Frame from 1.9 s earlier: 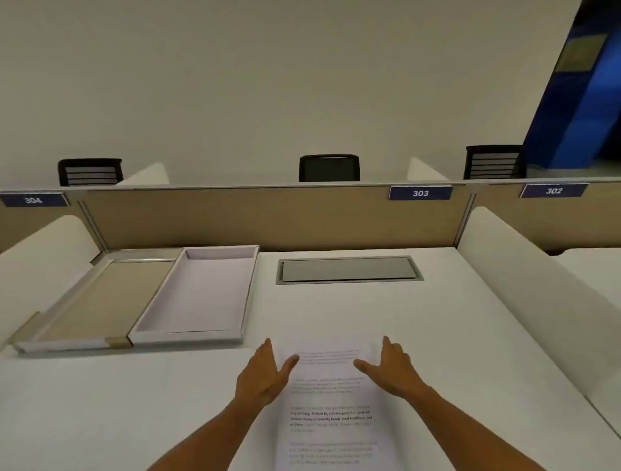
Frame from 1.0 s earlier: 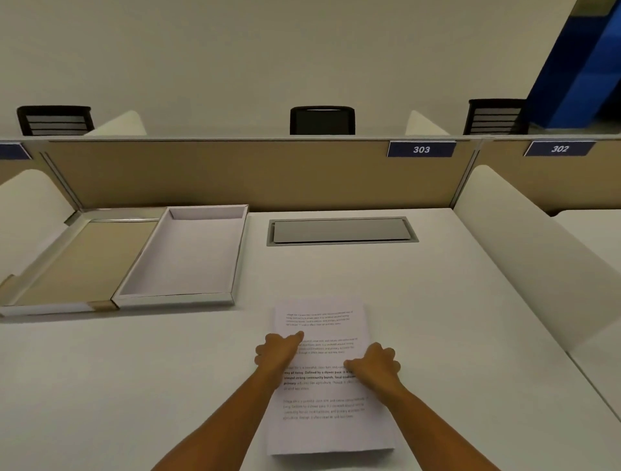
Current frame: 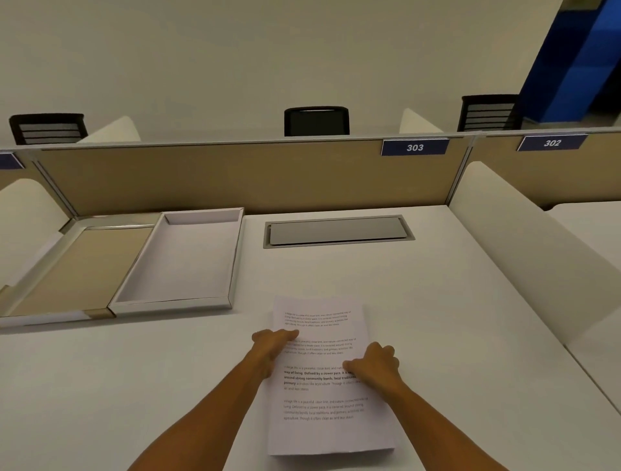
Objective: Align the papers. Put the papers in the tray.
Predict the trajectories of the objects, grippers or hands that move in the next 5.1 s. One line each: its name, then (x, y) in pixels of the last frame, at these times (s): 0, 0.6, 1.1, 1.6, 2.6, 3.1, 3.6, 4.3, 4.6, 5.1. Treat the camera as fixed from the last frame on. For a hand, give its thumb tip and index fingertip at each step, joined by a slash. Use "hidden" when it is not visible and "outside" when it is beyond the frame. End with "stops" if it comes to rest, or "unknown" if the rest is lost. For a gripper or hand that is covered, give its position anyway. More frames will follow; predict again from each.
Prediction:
stack of printed papers: (324, 368) (327, 368) (330, 364) (329, 335) (328, 337) (326, 335) (328, 327) (328, 331) (314, 330) (264, 324)
left hand: (300, 335)/(280, 337) (304, 346)/(292, 336) (310, 341)/(298, 316) (301, 319)/(286, 295) (297, 335)/(286, 315) (296, 335)/(285, 309) (299, 324)/(292, 304) (304, 340)/(294, 319) (298, 337)/(287, 323) (234, 307)/(240, 318)
right hand: (343, 360)/(364, 355) (343, 362)/(372, 351) (354, 333)/(371, 328) (354, 311)/(366, 297) (347, 330)/(352, 309) (345, 336)/(350, 307) (352, 318)/(352, 296) (348, 332)/(349, 313) (335, 320)/(335, 319) (285, 311)/(290, 313)

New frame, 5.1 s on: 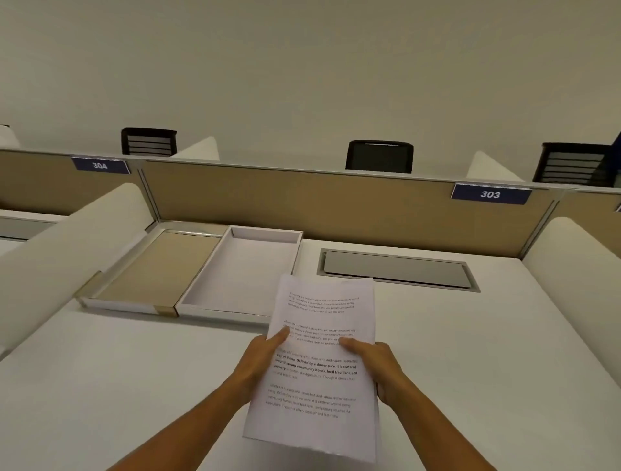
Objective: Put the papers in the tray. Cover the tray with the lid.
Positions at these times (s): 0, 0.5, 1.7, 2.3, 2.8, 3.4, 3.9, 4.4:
stack of printed papers: (318, 357) (266, 294) (245, 262) (244, 263) (239, 262) stops
gold cardboard lid: (155, 268) (155, 268) (155, 268) (155, 268) (155, 268) (155, 268) (162, 271) (151, 251)
left hand: (290, 333)/(293, 344) (240, 289)/(243, 291) (228, 263)/(226, 265) (228, 260)/(223, 260) (209, 254)/(208, 256) (143, 281)/(120, 276) (119, 302)/(103, 311) (126, 270)/(102, 264)
right hand: (339, 347)/(342, 350) (295, 287)/(295, 292) (272, 261)/(280, 261) (274, 265)/(278, 264) (272, 265)/(273, 265) (231, 258)/(239, 244) (203, 264)/(209, 251) (198, 249)/(207, 238)

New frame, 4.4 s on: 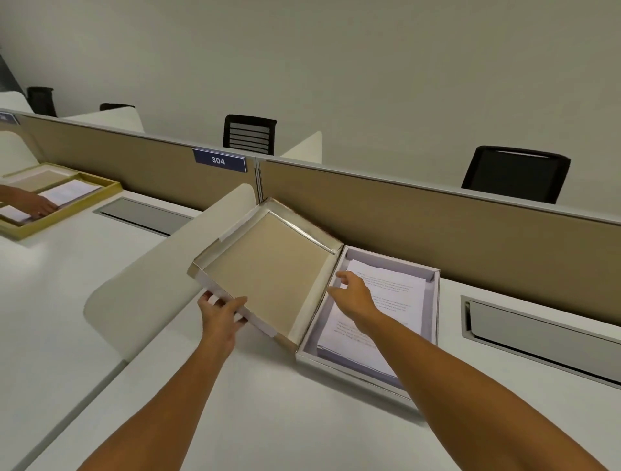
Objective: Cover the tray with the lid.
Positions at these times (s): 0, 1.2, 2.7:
gold cardboard lid: (266, 271) (372, 308) (372, 325)
left hand: (247, 300)/(222, 286) (368, 342)/(356, 314) (316, 323)/(311, 311)
right hand: (329, 287)/(337, 271) (427, 320)/(444, 316) (424, 350)/(440, 332)

